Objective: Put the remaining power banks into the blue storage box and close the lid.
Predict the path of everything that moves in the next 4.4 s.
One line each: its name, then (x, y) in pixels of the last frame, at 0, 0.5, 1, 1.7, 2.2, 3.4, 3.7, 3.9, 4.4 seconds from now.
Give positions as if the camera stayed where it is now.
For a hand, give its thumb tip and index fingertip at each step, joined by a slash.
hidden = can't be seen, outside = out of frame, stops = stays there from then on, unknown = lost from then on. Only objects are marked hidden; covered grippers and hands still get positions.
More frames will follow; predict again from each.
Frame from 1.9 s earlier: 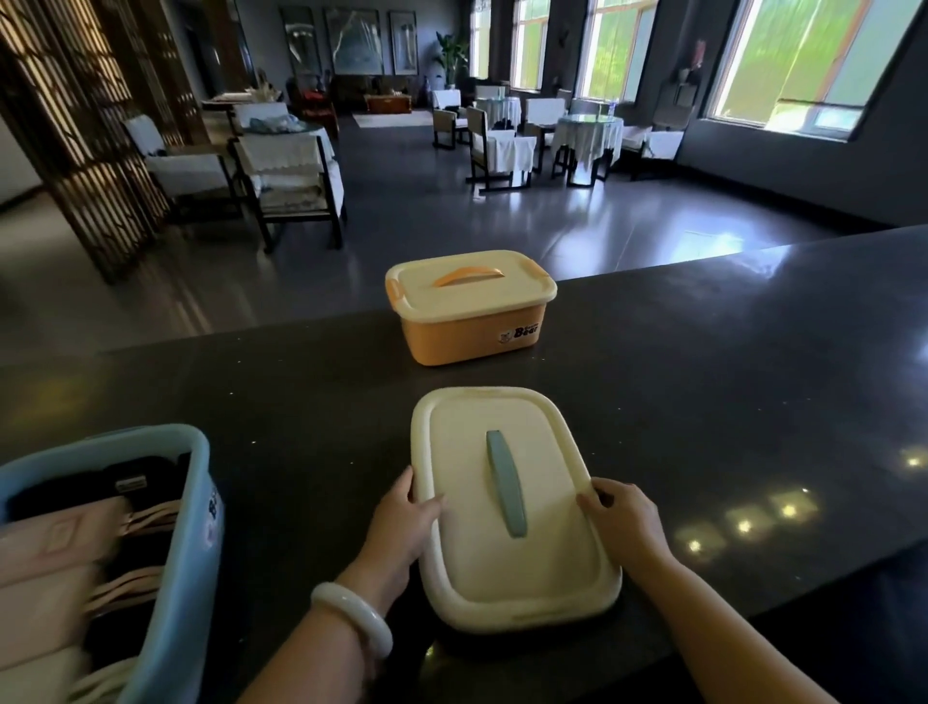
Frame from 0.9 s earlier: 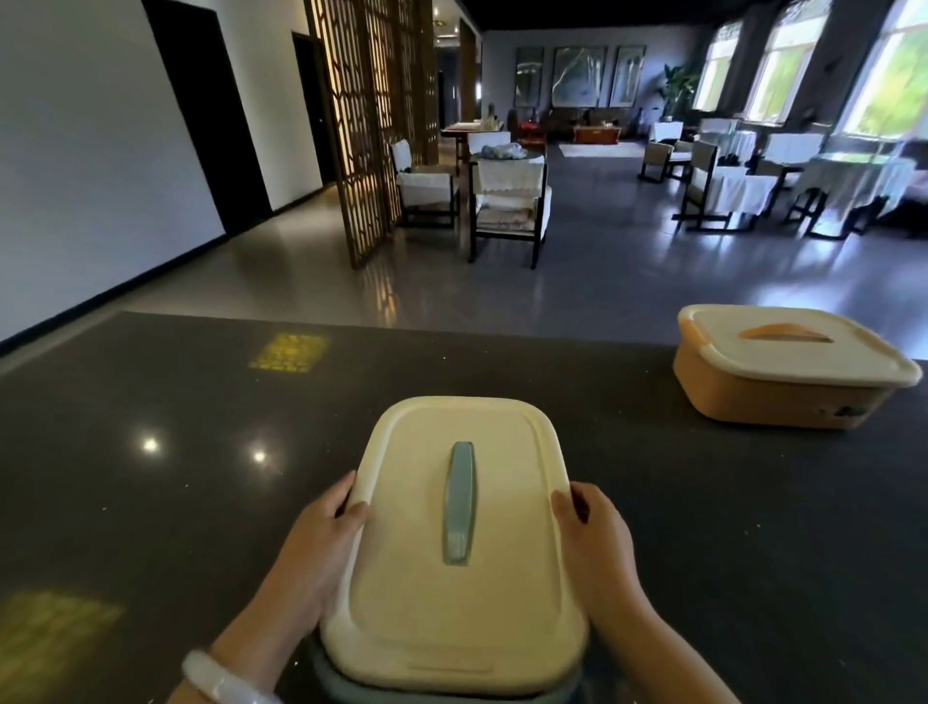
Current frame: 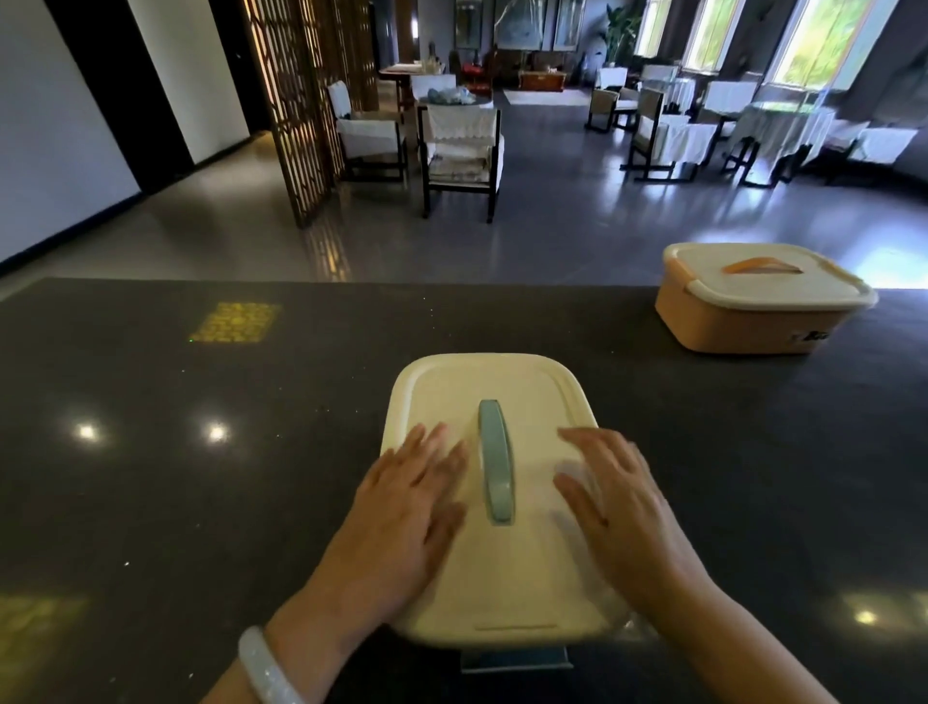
blue storage box: (510, 653) (510, 653) (510, 653) hidden hidden hidden hidden (494, 500) (502, 514)
left hand: (463, 497)/(464, 432) (467, 508)/(473, 446) (465, 503)/(472, 443) (472, 379)/(445, 346) (473, 383)/(449, 345) (473, 384)/(449, 344) (476, 385)/(452, 345) (487, 388)/(473, 347) (454, 454)/(423, 406)
right hand: (556, 477)/(553, 424) (540, 703)/(514, 510) (542, 648)/(512, 517) (497, 407)/(519, 354) (490, 374)/(487, 336) (510, 366)/(495, 336) (514, 364)/(502, 343) (535, 370)/(525, 354) (619, 412)/(622, 394)

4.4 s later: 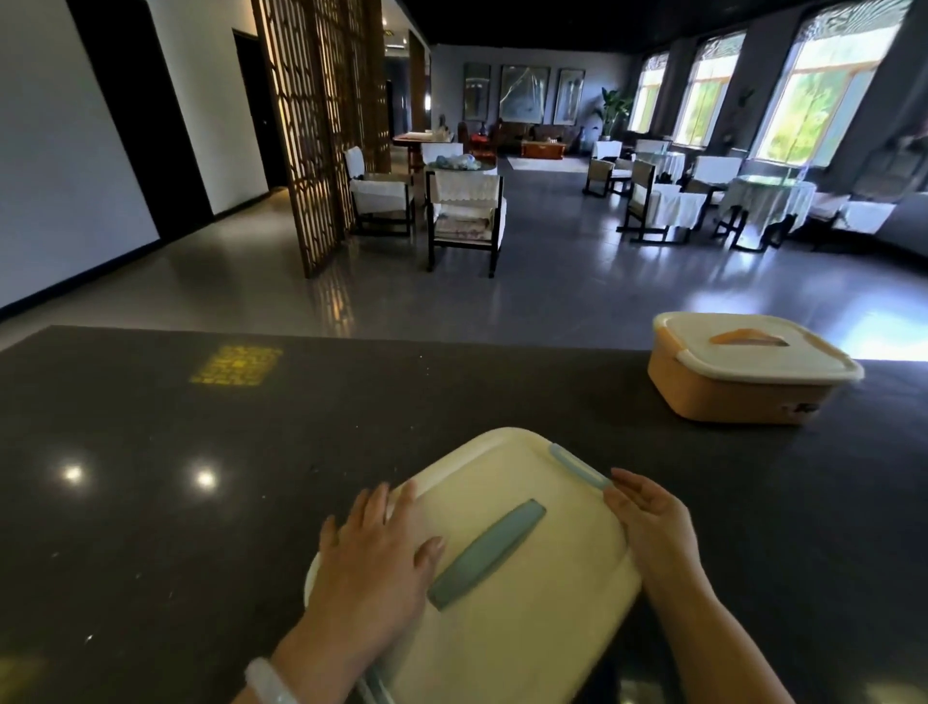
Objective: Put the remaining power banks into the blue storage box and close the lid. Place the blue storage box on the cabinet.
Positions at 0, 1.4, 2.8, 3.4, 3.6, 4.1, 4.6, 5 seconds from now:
cream lid with blue handle: (487, 559) (517, 601) hidden hidden hidden hidden hidden hidden
blue storage box: (486, 595) (518, 654) hidden hidden hidden hidden hidden hidden
left hand: (438, 529)/(409, 475) (402, 521)/(376, 546) outside unknown
right hand: (606, 487)/(610, 468) (671, 567)/(661, 604) unknown

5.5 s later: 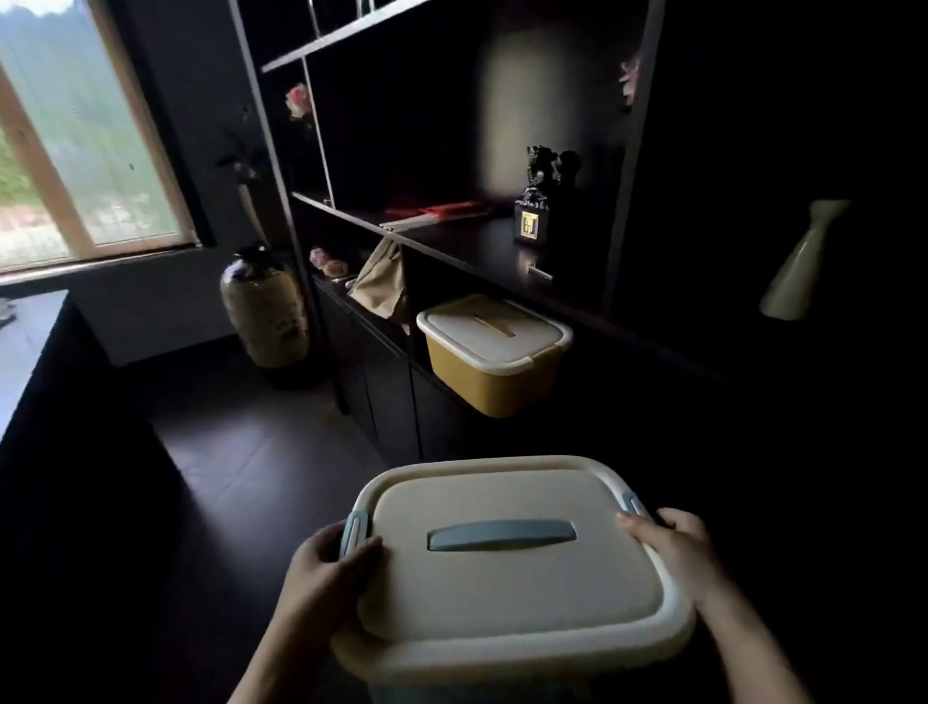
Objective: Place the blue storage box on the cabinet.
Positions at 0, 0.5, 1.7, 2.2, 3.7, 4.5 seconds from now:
cream lid with blue handle: (505, 549) (564, 455) (607, 443) (601, 430) (607, 422) (607, 423)
blue storage box: (508, 685) (528, 528) (568, 489) (561, 477) (581, 478) (579, 478)
left hand: (378, 545)/(376, 535) (488, 410)/(483, 409) (534, 419)/(532, 429) (545, 420)/(540, 420) (555, 422)/(553, 429) (553, 421)/(549, 430)
right hand: (615, 525)/(625, 537) (668, 476)/(700, 499) (704, 481)/(744, 511) (687, 474)/(724, 504) (687, 456)/(722, 483) (684, 458)/(715, 485)

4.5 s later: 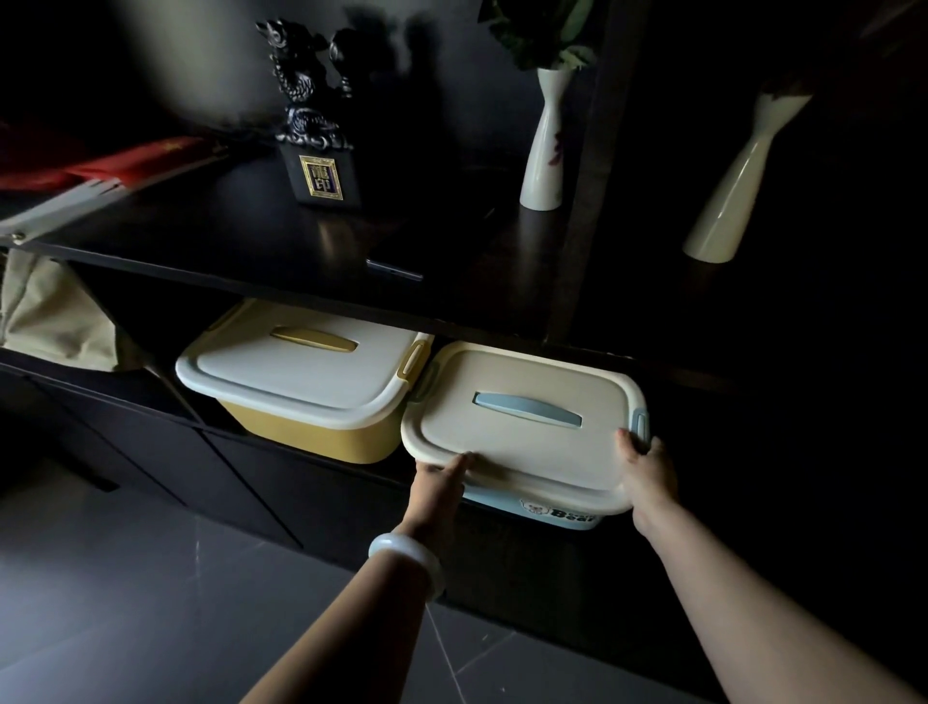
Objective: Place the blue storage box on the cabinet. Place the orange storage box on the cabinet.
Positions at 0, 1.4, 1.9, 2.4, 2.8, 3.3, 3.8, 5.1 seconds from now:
left hand: (471, 455)/(462, 458) outside unknown
right hand: (620, 430)/(646, 439) outside unknown

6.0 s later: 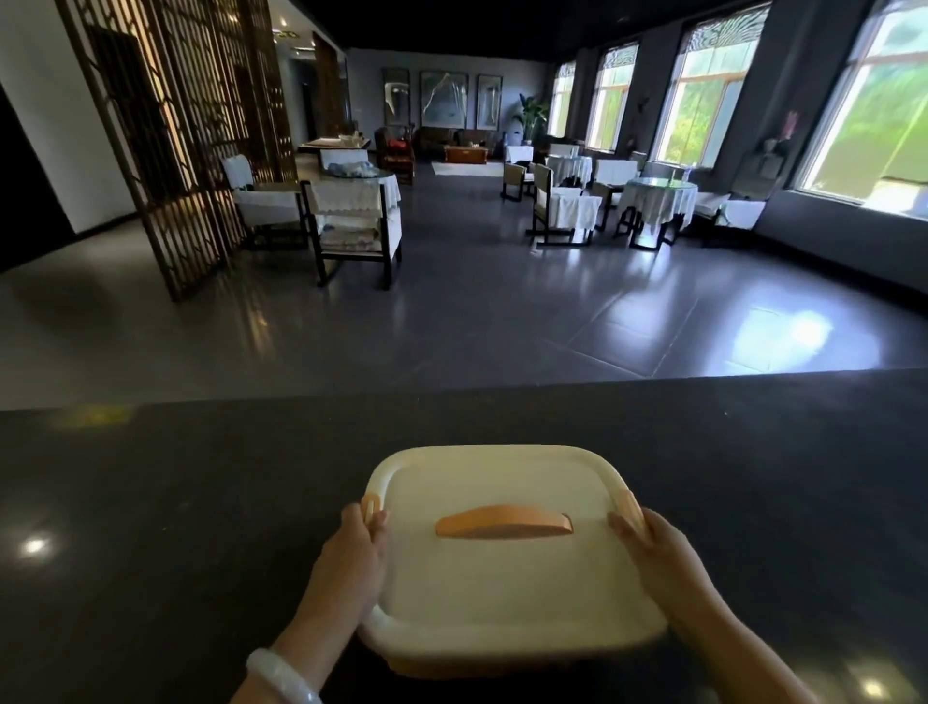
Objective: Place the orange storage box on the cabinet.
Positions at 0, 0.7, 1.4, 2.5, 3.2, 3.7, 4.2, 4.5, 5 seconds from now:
orange storage box with cream lid: (506, 554) (673, 698) outside hidden hidden hidden hidden hidden hidden
left hand: (388, 505)/(380, 523) (526, 596)/(512, 616) outside outside outside unknown
right hand: (610, 515)/(609, 523) (830, 672)/(830, 674) unknown

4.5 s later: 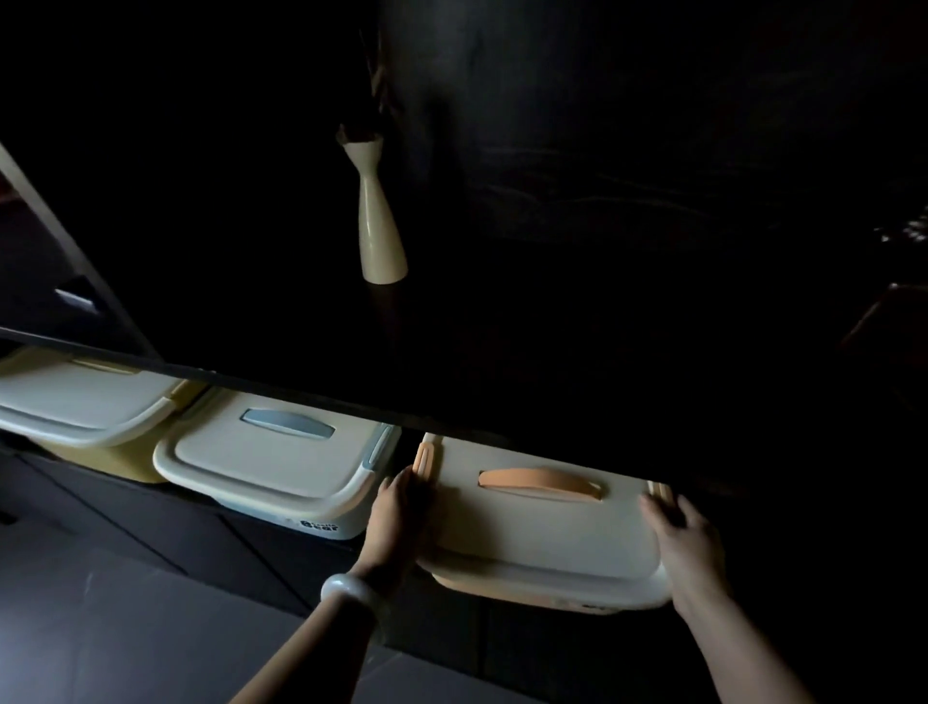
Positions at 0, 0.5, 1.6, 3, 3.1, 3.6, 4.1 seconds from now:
orange storage box with cream lid: (539, 523) (517, 511) (506, 502) (503, 505) (503, 506) (495, 504) (485, 531)
left hand: (431, 489)/(429, 491) (459, 554)/(444, 529) (448, 533)/(438, 515) (447, 537)/(434, 524) (448, 538)/(434, 525) (413, 566)/(426, 571) (428, 563)/(411, 511)
right hand: (642, 499)/(677, 493) (626, 493)/(658, 491) (612, 493)/(652, 491) (608, 498)/(646, 496) (607, 496)/(648, 496) (633, 552)/(670, 553) (623, 580)/(635, 565)

